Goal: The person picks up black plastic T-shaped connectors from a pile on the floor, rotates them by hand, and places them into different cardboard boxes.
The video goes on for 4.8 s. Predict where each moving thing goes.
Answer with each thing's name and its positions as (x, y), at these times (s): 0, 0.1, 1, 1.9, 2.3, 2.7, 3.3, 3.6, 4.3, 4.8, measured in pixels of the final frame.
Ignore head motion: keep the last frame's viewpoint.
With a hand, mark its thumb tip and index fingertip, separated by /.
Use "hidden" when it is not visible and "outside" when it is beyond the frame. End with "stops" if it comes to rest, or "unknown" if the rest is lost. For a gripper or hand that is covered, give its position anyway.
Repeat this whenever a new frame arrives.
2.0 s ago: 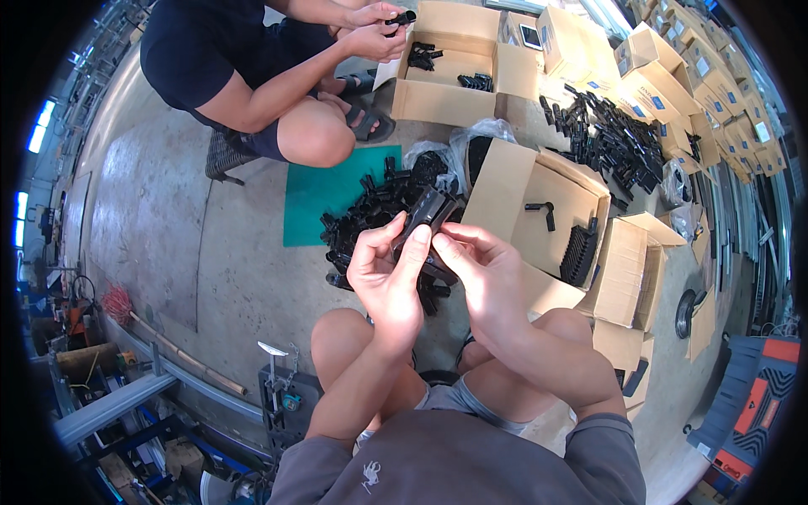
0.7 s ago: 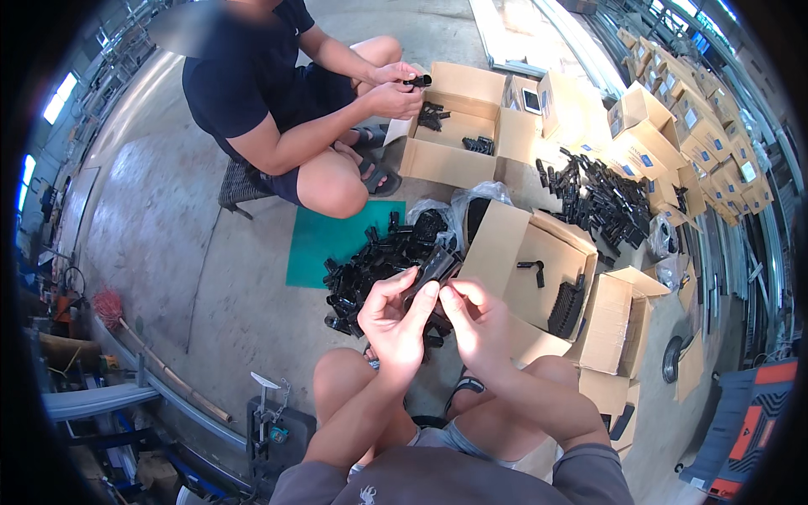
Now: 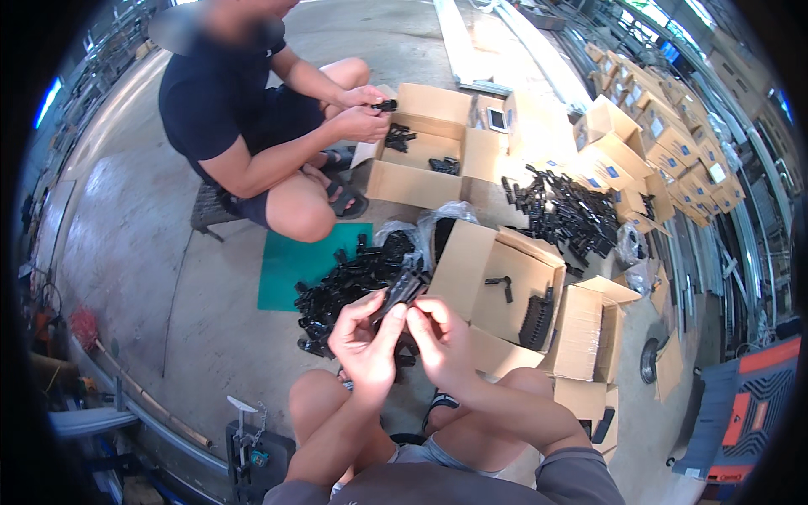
black assembled pipe connector: (400, 297) (400, 297) (397, 300) (389, 300) (388, 301) (396, 297) (378, 308) (390, 311) hidden hidden
left hand: (398, 313)/(381, 299) (394, 314)/(380, 301) (391, 316)/(377, 303) (375, 312)/(370, 302) (382, 314)/(374, 302) (384, 307)/(378, 298) (357, 289)/(379, 292) (371, 292)/(387, 296) (358, 312)/(340, 287) (299, 286)/(300, 278)
right hand: (412, 316)/(408, 307) (412, 314)/(407, 307) (408, 316)/(405, 309) (406, 310)/(396, 305) (401, 316)/(396, 309) (424, 305)/(407, 303) (408, 320)/(407, 310) (411, 323)/(404, 307) (430, 295)/(431, 287) (556, 244)/(547, 244)

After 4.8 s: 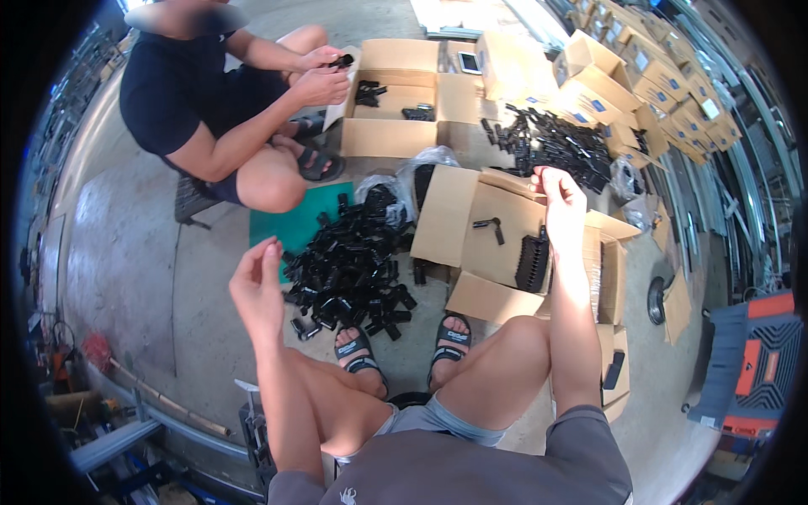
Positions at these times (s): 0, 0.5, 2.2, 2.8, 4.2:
black angled connector half: (492, 225) (492, 225) (419, 284) (413, 227) (358, 241)
black angled connector half: hidden hidden hidden (413, 252) (333, 250)
left hand: (272, 248)/(274, 241) (334, 254)/(340, 274) (417, 271)/(416, 269) (381, 247)/(386, 231) (315, 260)/(318, 238)
right hand: (542, 177)/(532, 178) (493, 243)/(502, 242) (537, 236)/(540, 232) (434, 258)/(428, 247) (444, 221)/(436, 205)

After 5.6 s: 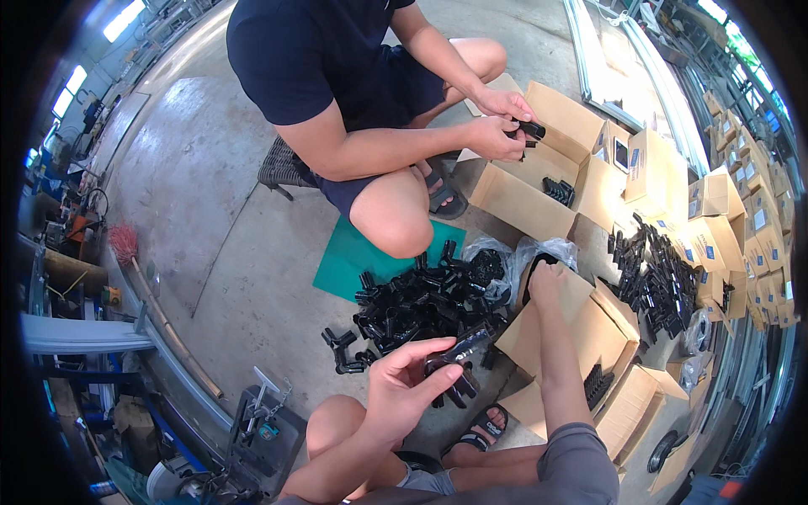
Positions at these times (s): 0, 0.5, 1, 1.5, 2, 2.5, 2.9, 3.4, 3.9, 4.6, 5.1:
black angled connector half: (454, 356) (480, 381) (484, 428) (484, 427) (499, 421) (496, 415) (493, 419) (495, 415) (495, 417) (492, 425) (432, 390)
black angled connector half: (461, 362) (488, 386) (490, 434) (489, 432) (503, 425) (502, 420) (498, 425) (500, 423) (499, 422) (495, 431) (436, 395)
small black bolt: hidden (561, 352) (529, 419) hidden hidden hidden hidden hidden hidden hidden hidden
left hand: (454, 371)/(448, 337) (479, 399)/(474, 362) (483, 442)/(494, 409) (493, 440)/(505, 414) (497, 434)/(502, 400) (486, 411)/(496, 389) (484, 413)/(496, 397) (480, 403)/(494, 391) (482, 407)/(495, 393) (485, 423)/(491, 403) (415, 377)/(426, 361)
right hand: (536, 276)/(539, 270) (570, 353)/(572, 335) (532, 424)/(542, 406) (523, 428)/(521, 415) (527, 424)/(528, 395) (531, 414)/(535, 402) (520, 424)/(525, 418) (525, 422)/(528, 416) (523, 420)/(527, 410) (517, 428)/(523, 419) (553, 340)/(544, 330)

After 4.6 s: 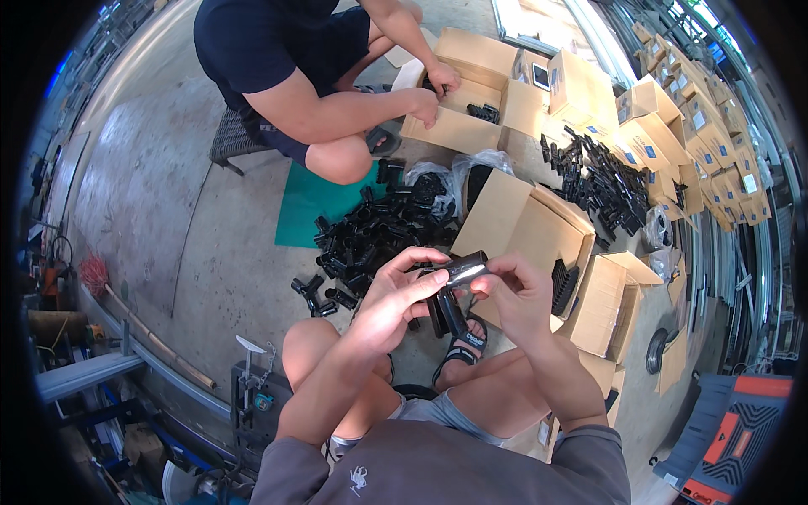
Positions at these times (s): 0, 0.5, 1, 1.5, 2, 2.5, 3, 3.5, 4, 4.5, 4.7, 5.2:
black angled connector half: (452, 280) (386, 255) (363, 239) (381, 234) (383, 228) (392, 223) (436, 260) (443, 255) (443, 248) stops
black angled connector half: (457, 285) (391, 259) (368, 242) (387, 235) (391, 228) (398, 225) (442, 264) (449, 258) (450, 252) (456, 243) stops
left hand: (441, 272)/(444, 258) (367, 241)/(376, 233) (343, 231)/(345, 226) (365, 225)/(365, 219) (371, 218)/(369, 213) (376, 214)/(382, 211) (418, 245)/(423, 239) (426, 240)/(429, 236) (428, 237)/(427, 228) (443, 246)/(433, 228) (450, 251)/(437, 230) (440, 255)/(426, 245)
right hand: (478, 278)/(481, 271) (492, 206)/(482, 202) (441, 194)/(441, 195) (439, 201)/(439, 198) (442, 195)/(440, 191) (452, 209)/(450, 192) (458, 265)/(449, 257) (465, 256)/(456, 249) (460, 256)/(467, 246) (467, 251)/(463, 245) (466, 250)/(460, 245) (463, 256)/(458, 247)

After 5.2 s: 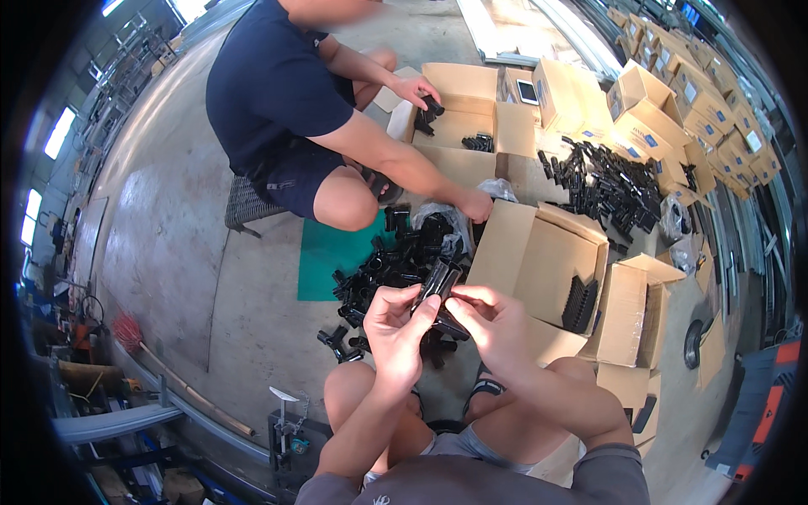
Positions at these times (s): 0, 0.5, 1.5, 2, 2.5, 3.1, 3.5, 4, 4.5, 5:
black angled connector half: (438, 290) (439, 288) (432, 289) (430, 287) (430, 287) (441, 290) (426, 282) (426, 314) (423, 316) (417, 318)
black angled connector half: (446, 293) (445, 291) (438, 292) (436, 290) (435, 290) (447, 292) (432, 286) (432, 317) (429, 318) (421, 320)
left hand: (432, 303)/(418, 295) (431, 305)/(416, 298) (428, 306)/(412, 298) (428, 307)/(410, 298) (430, 305)/(414, 298) (433, 301)/(420, 295) (415, 295)/(403, 290) (434, 328)/(433, 300) (435, 337)/(429, 304) (434, 339)/(421, 311)
right hand: (456, 301)/(452, 291) (456, 303)/(458, 298) (448, 302)/(449, 291) (447, 301)/(444, 290) (448, 298)/(443, 296) (452, 303)/(453, 285) (448, 319)/(444, 296) (453, 330)/(445, 309) (453, 333)/(445, 312) (448, 333)/(437, 314)

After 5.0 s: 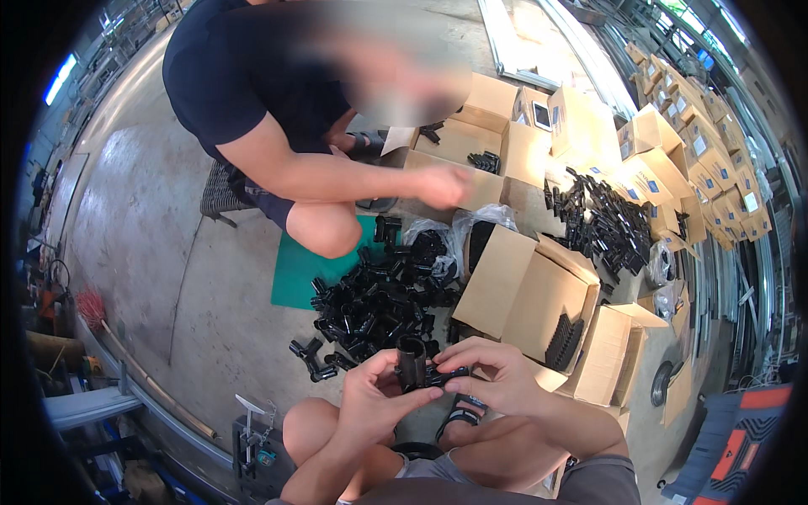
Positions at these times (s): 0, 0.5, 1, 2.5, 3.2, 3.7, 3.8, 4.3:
black angled connector half: (419, 369) (381, 345) (398, 331) (429, 347) (437, 343) (446, 353) (456, 356) (468, 363)
black angled connector half: (424, 371) (386, 347) (403, 334) (437, 353) (444, 347) (453, 356) (463, 360) (475, 366)
left hand: (436, 393)/(423, 361) (400, 364)/(384, 333) (408, 348)/(399, 321) (428, 355)/(434, 341) (446, 360)/(438, 336) (465, 363)/(445, 341) (470, 368)/(454, 344) (454, 360)/(468, 334)
right hand: (452, 387)/(443, 367) (477, 240)/(478, 232) (473, 239)/(472, 233) (462, 366)/(463, 359) (464, 358)/(465, 349) (483, 347)/(472, 347) (482, 344)/(472, 345) (480, 350)/(473, 349)

